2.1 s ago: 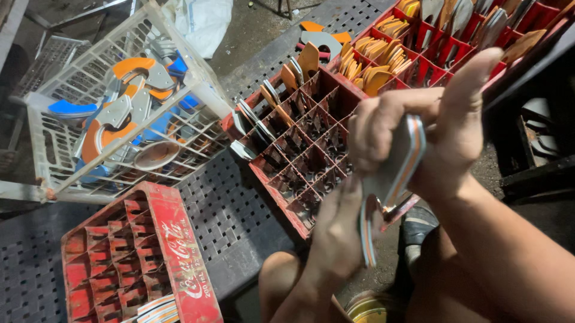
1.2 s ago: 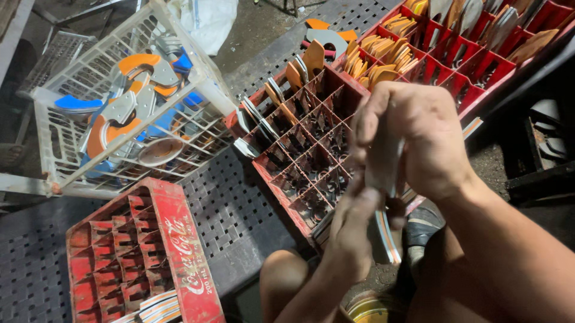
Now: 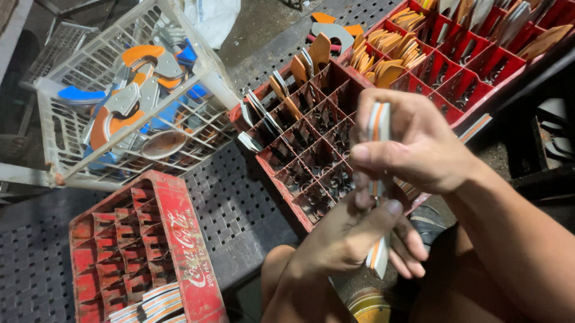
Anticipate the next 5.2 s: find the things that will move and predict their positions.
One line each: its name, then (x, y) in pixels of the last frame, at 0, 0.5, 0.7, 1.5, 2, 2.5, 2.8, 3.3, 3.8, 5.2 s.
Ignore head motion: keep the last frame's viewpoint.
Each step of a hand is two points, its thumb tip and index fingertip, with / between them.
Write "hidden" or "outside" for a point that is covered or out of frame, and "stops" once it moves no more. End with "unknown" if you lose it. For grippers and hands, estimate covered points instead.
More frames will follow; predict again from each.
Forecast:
grey and orange layered knife-shaped stack: (378, 187) (397, 188) (401, 192) (362, 218) (357, 226) (351, 236) (352, 237) (350, 235) (348, 234) (343, 228)
left hand: (398, 206)/(409, 223) (351, 171)/(396, 198) (376, 181)/(399, 199) (343, 252)/(329, 241) (317, 251)/(320, 245) (323, 256)/(321, 250) (331, 255)/(324, 249) (324, 262)/(323, 265) (320, 255)/(321, 254) (326, 245)/(310, 214)
right hand: (365, 152)/(367, 146) (475, 58)/(409, 154) (472, 62)/(412, 167) (380, 220)/(364, 199) (406, 241)/(382, 218) (399, 267)/(370, 226) (397, 250)/(373, 222) (392, 241)/(370, 221) (395, 252)/(365, 215) (363, 234)/(360, 213)

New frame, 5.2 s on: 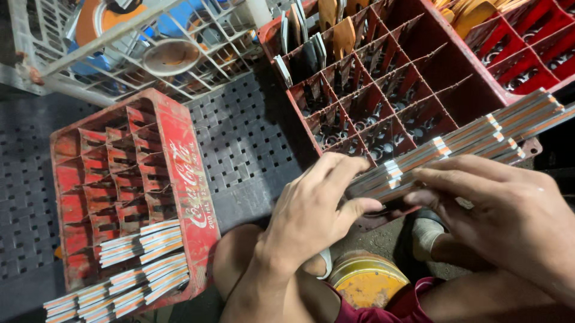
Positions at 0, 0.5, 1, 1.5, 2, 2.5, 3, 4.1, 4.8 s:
grey and orange layered knife-shaped stack: (400, 190) (402, 198) (405, 197) (407, 195) (425, 189) stops
orange and grey knife-shaped blanks: (343, 39) (343, 39) (343, 39) (343, 39) (343, 39) (333, 31) (322, 44) (371, 53) (455, 84)
left hand: (375, 206)/(361, 168) (367, 209)/(376, 173) (379, 197)/(370, 174) (380, 194)/(366, 170) (300, 93)/(289, 100) (308, 117)/(291, 114) (307, 117)/(291, 113) (336, 76)/(297, 30) (444, 120)/(447, 109)
right hand: (419, 200)/(419, 177) (424, 209)/(418, 203) (421, 202)/(417, 187) (422, 203)/(421, 189) (365, 59)/outside (344, 45)/(339, 15) (323, 66)/(307, 34) (405, 65)/(388, 26) (444, 100)/outside

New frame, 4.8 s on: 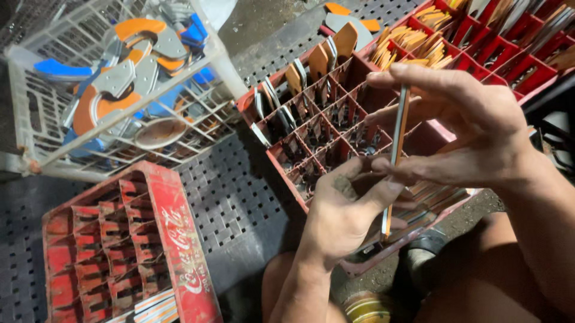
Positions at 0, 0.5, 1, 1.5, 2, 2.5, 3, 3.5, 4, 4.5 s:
orange and grey knife-shaped blanks: (395, 157) (383, 166) (388, 156) (387, 162) (388, 163) (383, 161) (436, 184) (435, 181) (241, 142) (221, 141)
left hand: (395, 181)/(398, 168) (384, 182)/(385, 165) (391, 188)/(394, 173) (389, 198)/(398, 186) (392, 194)/(401, 183) (386, 192)/(394, 187) (421, 221)/(432, 208) (422, 228)/(429, 209) (258, 154)/(269, 135) (230, 152)/(237, 133)
right hand: (388, 171)/(395, 73) (394, 197)/(380, 82) (408, 131)/(395, 95) (395, 186)/(383, 92) (392, 184)/(382, 92) (394, 131)/(376, 100) (500, 32)/(449, 135) (512, 35)/(447, 145) (301, 120)/(272, 88) (305, 116)/(291, 97)

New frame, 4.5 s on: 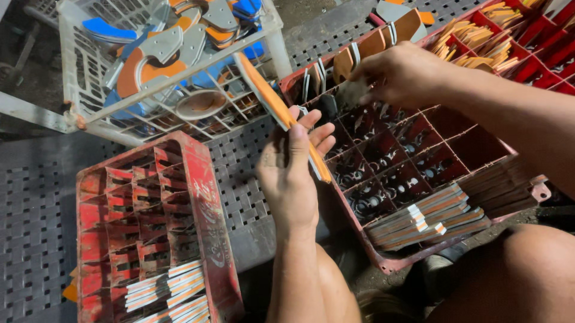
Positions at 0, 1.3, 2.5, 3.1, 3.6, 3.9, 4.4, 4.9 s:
orange and grey knife-shaped blanks: (282, 117) (440, 139) (462, 167) (480, 175) (478, 175) (483, 181) (531, 209) (522, 234)
left hand: (293, 129)/(297, 110) (414, 155)/(403, 124) (459, 186)/(462, 167) (465, 196)/(467, 180) (471, 198)/(468, 178) (484, 213)/(489, 216) (519, 238)/(518, 226) (447, 194)/(483, 203)
right hand: (361, 103)/(349, 81) (492, 143)/(464, 87) (463, 185)/(479, 64) (521, 189)/(485, 72) (481, 146)/(456, 120) (487, 146)/(467, 127) outside/(550, 145) outside

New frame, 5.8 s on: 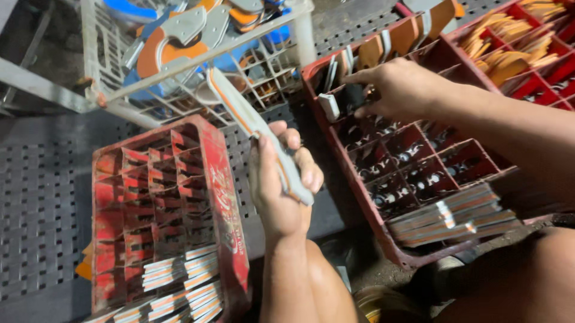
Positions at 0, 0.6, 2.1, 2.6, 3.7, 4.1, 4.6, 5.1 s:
orange and grey knife-shaped blanks: (259, 133) (318, 127) (510, 244) (502, 246) (511, 221) (425, 180) (389, 184) (381, 187)
left hand: (261, 143)/(283, 128) (318, 141)/(313, 116) (449, 269)/(452, 245) (447, 263)/(441, 257) (468, 246)/(470, 228) (392, 200)/(385, 186) (376, 208)/(364, 201) (374, 198)/(363, 197)
right hand: (358, 117)/(344, 78) (368, 90)/(368, 61) (550, 290)/(525, 236) (537, 276)/(522, 228) (559, 251)/(542, 212) (472, 176)/(447, 163) (435, 190)/(395, 170) (429, 187)/(383, 176)

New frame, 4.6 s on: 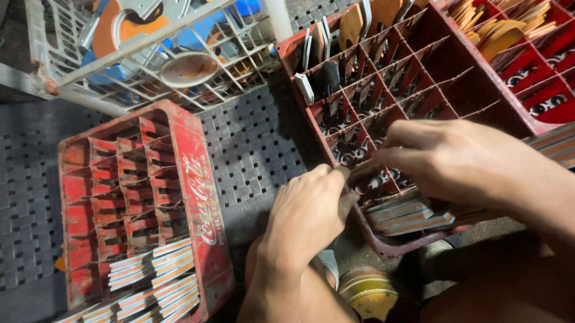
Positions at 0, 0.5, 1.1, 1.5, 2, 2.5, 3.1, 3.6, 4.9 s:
black and grey knife-shaped blanks: (330, 77) (330, 77) (330, 77) (327, 72) (332, 81) (408, 50) (469, 96) (456, 128) (470, 147)
left hand: (352, 195)/(341, 188) (350, 185)/(338, 184) (310, 115)/(279, 69) (312, 112)/(293, 76) (310, 106)/(292, 75) (347, 128)/(327, 70) (445, 146)/(449, 115) (460, 158)/(468, 140) (470, 180)/(478, 168)
right hand: (413, 175)/(372, 155) (408, 172)/(360, 162) (329, 104)/(318, 59) (326, 95)/(304, 60) (328, 101)/(308, 67) (426, 79)/(410, 21) (506, 103)/(471, 32) (484, 141)/outside (511, 155)/(491, 29)

